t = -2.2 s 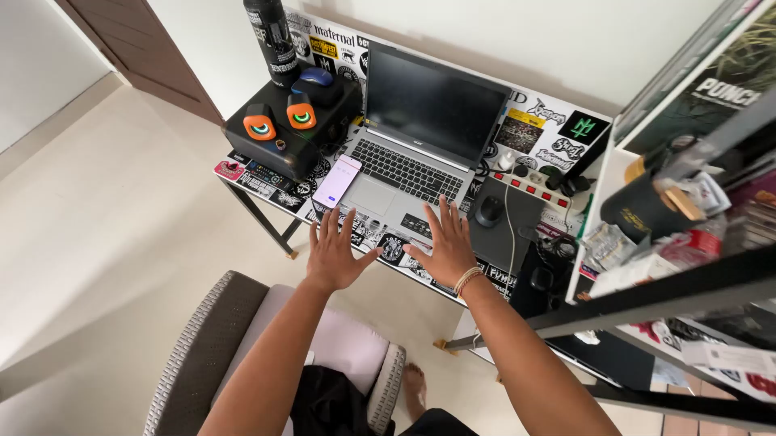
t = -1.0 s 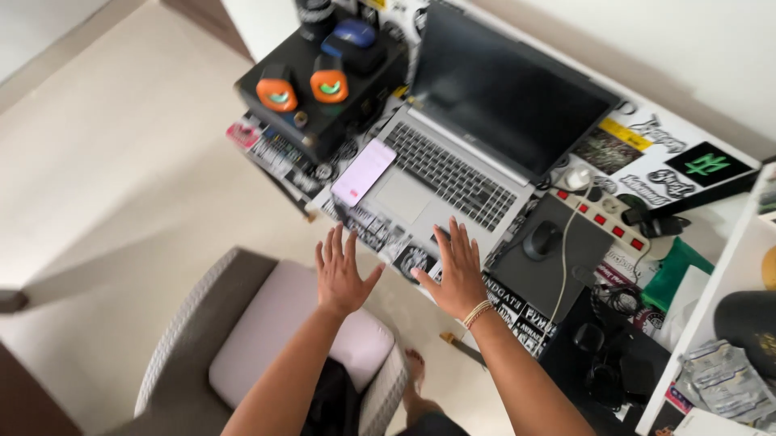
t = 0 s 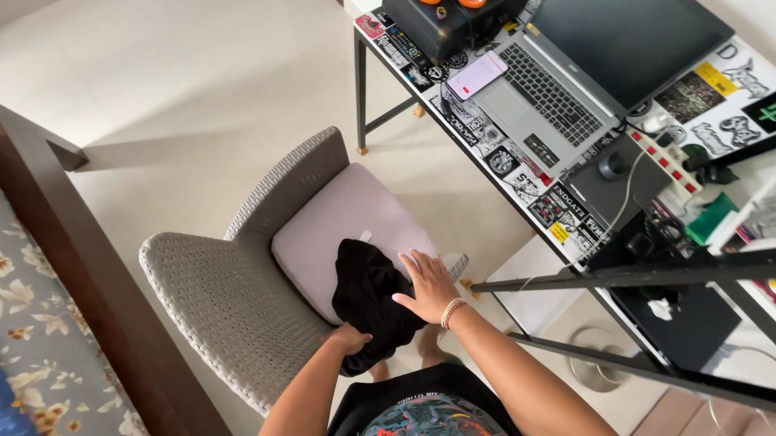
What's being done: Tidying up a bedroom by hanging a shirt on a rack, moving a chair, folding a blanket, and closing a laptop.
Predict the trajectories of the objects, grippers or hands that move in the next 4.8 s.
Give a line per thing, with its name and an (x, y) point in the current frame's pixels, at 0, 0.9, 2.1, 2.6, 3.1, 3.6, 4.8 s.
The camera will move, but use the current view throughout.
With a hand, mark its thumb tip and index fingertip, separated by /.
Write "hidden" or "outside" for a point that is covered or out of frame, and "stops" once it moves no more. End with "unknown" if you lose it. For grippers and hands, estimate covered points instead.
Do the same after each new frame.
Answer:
black shirt: (370, 300) (417, 328) outside outside outside outside outside
left hand: (373, 337)/(354, 326) (390, 287)/(387, 288) outside outside outside outside outside
right hand: (398, 297)/(404, 253) (479, 346)/(494, 300) outside outside outside outside outside

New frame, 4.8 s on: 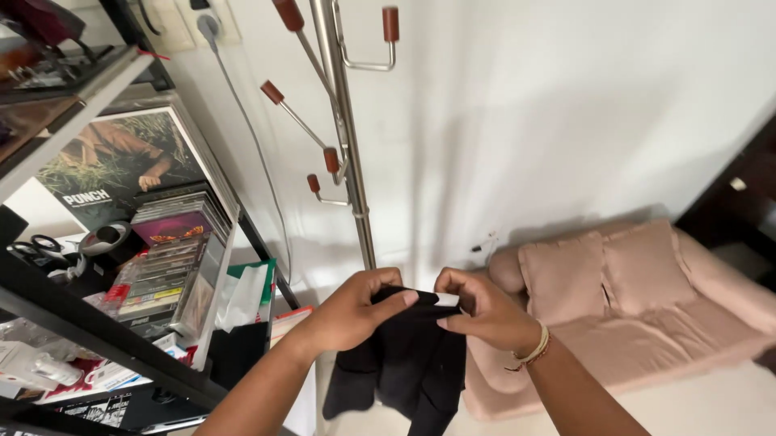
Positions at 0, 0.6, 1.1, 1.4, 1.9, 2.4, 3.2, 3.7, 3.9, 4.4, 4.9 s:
black shirt: (406, 363) (468, 238) (408, 192) (400, 186) (406, 193) (407, 190) (401, 181) (397, 164) (399, 155) (426, 161) (502, 212)
metal coat rack: (350, 163) (350, 163) (350, 163) (350, 163) (350, 163) (350, 163) (350, 163) (364, 160) (354, 161) (344, 169) (394, 195)
left hand: (414, 297)/(395, 314) (418, 175)/(447, 147) (365, 84)/(369, 65) (369, 85)/(374, 60) (366, 85)/(377, 46) (369, 106)/(381, 68) (389, 270)/(393, 260) (369, 300)/(372, 292) (342, 294)/(345, 285) (312, 286)/(317, 280) (330, 289)/(335, 285)
right hand: (441, 325)/(440, 304) (474, 137)/(477, 130) (395, 18)/(392, 18) (399, 28)/(388, 38) (404, 47)/(397, 55) (407, 52)/(404, 58) (416, 240)/(423, 221) (363, 250)/(368, 236) (356, 249)/(361, 243) (363, 251)/(369, 241) (381, 258)/(390, 245)

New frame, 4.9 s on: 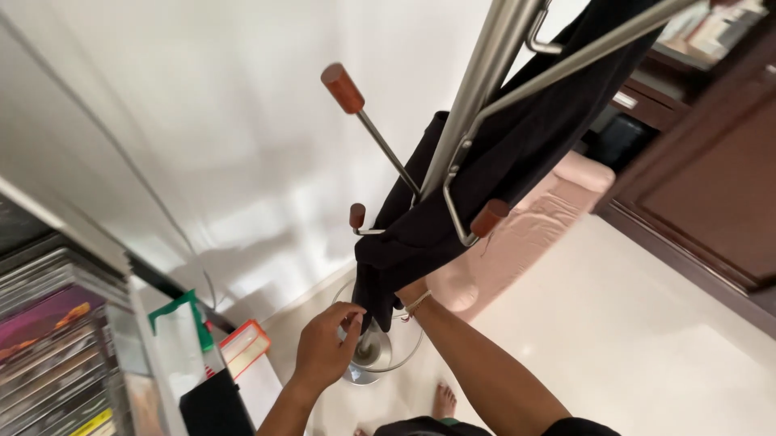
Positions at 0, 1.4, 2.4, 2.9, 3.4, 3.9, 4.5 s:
black shirt: (491, 157) outside outside outside outside outside outside
metal coat rack: (434, 182) outside outside outside (745, 280) outside (711, 396)
left hand: (360, 318)/(362, 310) (615, 399)/(610, 385) (610, 402)/(603, 385) (614, 397)/(606, 379) (616, 395)/(610, 378) (613, 388)/(605, 370) (542, 408)/(526, 369)
right hand: (374, 252)/(378, 234) (636, 317)/(648, 299) (666, 304)/(684, 295) (666, 298)/(688, 289) (617, 330)/(640, 322) (601, 347)/(630, 359) (508, 374)/(506, 338)

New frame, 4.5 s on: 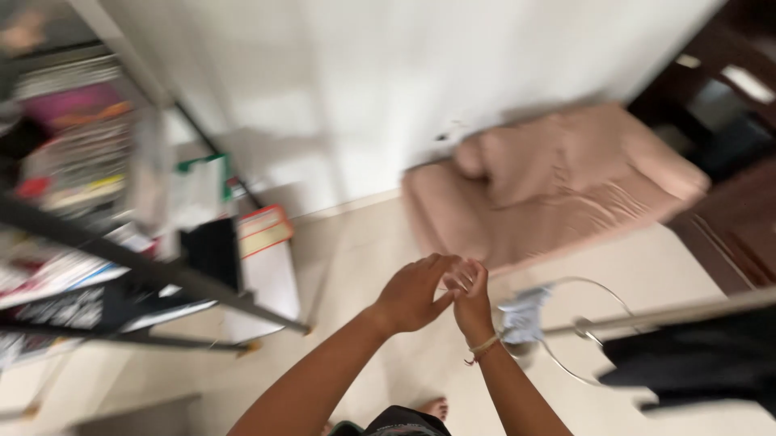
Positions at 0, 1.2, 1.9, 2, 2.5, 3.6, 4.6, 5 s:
gray wicker chair with pink cushion: (133, 419) (133, 419) (133, 419) (133, 419) outside outside outside outside
left hand: (455, 294)/(456, 258) outside outside outside outside outside outside outside
right hand: (454, 289)/(466, 258) outside outside outside outside outside outside outside

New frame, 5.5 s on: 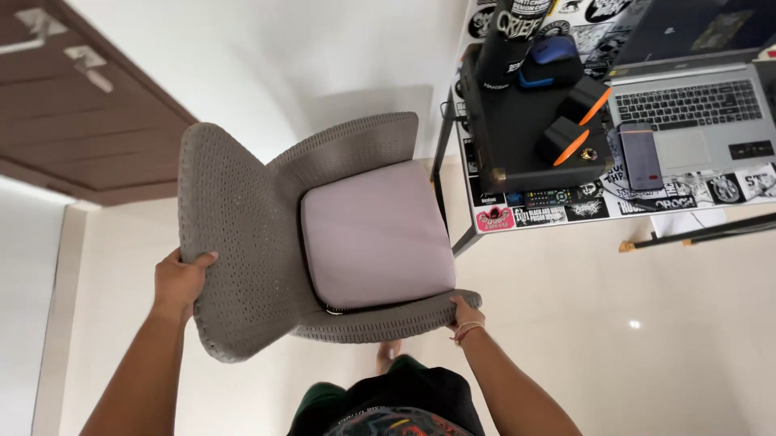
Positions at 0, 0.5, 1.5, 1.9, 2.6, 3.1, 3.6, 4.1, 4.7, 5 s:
gray wicker chair with pink cushion: (327, 240) (326, 215) (320, 208) (319, 205) (315, 238) hidden hidden hidden hidden hidden
left hand: (214, 251)/(199, 247) (212, 219)/(204, 213) (211, 236)/(201, 234) (213, 239)/(205, 236) (373, 286)/(379, 256) outside outside outside outside outside
right hand: (453, 294)/(459, 308) (439, 288)/(442, 303) (437, 284)/(444, 297) (440, 282)/(447, 294) (460, 372)/(496, 376) outside outside outside outside outside

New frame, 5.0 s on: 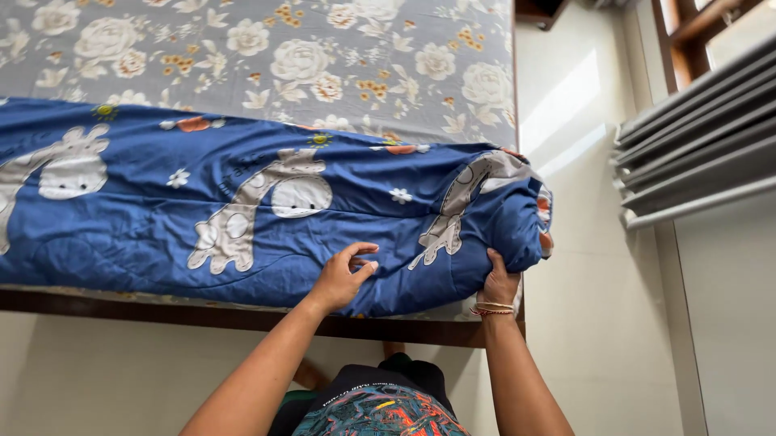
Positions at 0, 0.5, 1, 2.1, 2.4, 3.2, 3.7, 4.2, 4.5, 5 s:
blue giraffe-print blanket: (249, 206) (68, 311) outside (198, 320) (185, 298) (19, 321) outside (107, 315) (151, 327) (135, 314)
left hand: (376, 264)/(376, 247) (129, 374)/(133, 333) outside (5, 405)/outside (42, 349)/(17, 314) (25, 353)/(45, 329) outside (30, 362)/(25, 353) (31, 365)/(26, 351) (38, 353)/(76, 356)
right hand: (491, 249)/(500, 243) (259, 236)/(266, 221) outside (203, 334)/(226, 315) (360, 343)/(405, 345) (124, 326)/(153, 297) outside (159, 311)/(193, 287) (249, 334)/(279, 328) (197, 342)/(226, 320)

